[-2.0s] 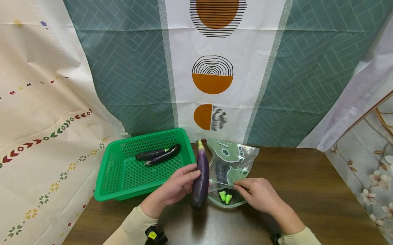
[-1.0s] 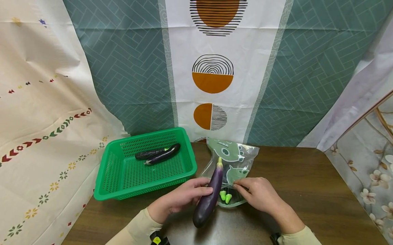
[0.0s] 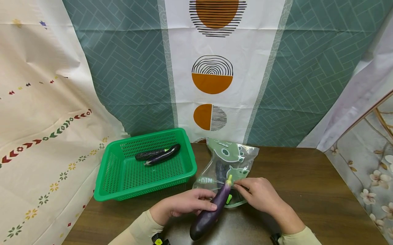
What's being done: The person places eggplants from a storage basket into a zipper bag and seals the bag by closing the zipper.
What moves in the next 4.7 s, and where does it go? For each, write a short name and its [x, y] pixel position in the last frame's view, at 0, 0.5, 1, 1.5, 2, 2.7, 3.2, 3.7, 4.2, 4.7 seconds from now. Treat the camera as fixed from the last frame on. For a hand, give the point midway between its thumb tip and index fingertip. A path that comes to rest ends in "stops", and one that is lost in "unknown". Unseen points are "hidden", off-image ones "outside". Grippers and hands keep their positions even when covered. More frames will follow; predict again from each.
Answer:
left hand: [216, 207] [215, 213] [215, 214] [212, 216] [212, 215] [212, 215] [212, 211] [213, 209] [214, 208] [212, 211]

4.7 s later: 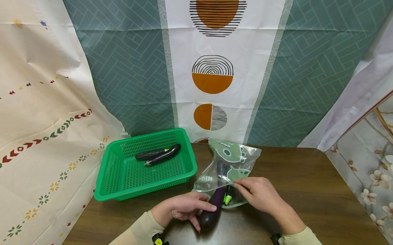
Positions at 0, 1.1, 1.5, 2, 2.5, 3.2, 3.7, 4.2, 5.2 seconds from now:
thick purple eggplant with yellow-green stem: [214, 204] [220, 198] [221, 195] [221, 190] [219, 187] [220, 186] [218, 184] [219, 182] [218, 178]
left hand: [213, 211] [215, 212] [216, 213] [215, 206] [218, 201] [219, 207] [220, 206] [220, 202] [218, 198]

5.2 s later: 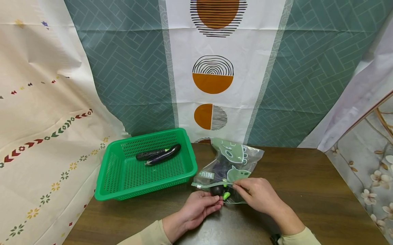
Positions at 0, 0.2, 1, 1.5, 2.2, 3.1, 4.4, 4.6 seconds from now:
left hand: [219, 198] [219, 196] [218, 193] [221, 195] [215, 192] [190, 151] [173, 142] [172, 143]

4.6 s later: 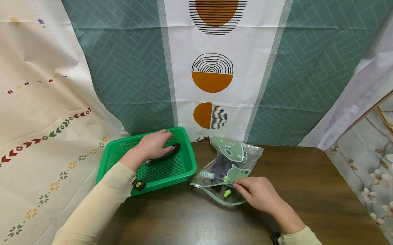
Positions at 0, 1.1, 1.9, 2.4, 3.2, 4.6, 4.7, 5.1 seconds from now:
left hand: [171, 143] [170, 151] [166, 154] stops

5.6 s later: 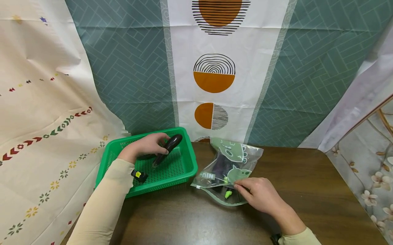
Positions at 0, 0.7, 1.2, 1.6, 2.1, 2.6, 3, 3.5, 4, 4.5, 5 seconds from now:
slim dark eggplant with pale stem: [166, 150] [169, 140] [167, 131] [163, 126] [159, 122] [163, 127] [167, 132] [176, 143] [185, 154] [195, 167] [204, 180]
left hand: [168, 146] [168, 137] [163, 127] [160, 121] [155, 116] [160, 121] [165, 126] [174, 138] [184, 148] [195, 160] [205, 173]

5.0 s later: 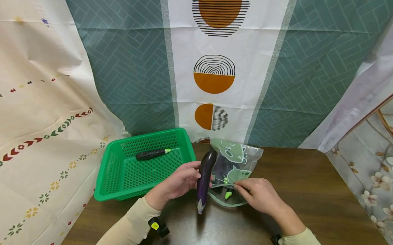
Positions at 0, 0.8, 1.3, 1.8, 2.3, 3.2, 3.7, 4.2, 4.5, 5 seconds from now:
slim dark eggplant with pale stem: [204, 180] [207, 188] [207, 189] [208, 191] [212, 199] [217, 204] [224, 206] [227, 205] [228, 203] [229, 201]
left hand: [205, 173] [208, 182] [209, 182] [209, 184] [214, 193] [220, 200] [227, 204] [230, 204] [232, 202] [233, 205]

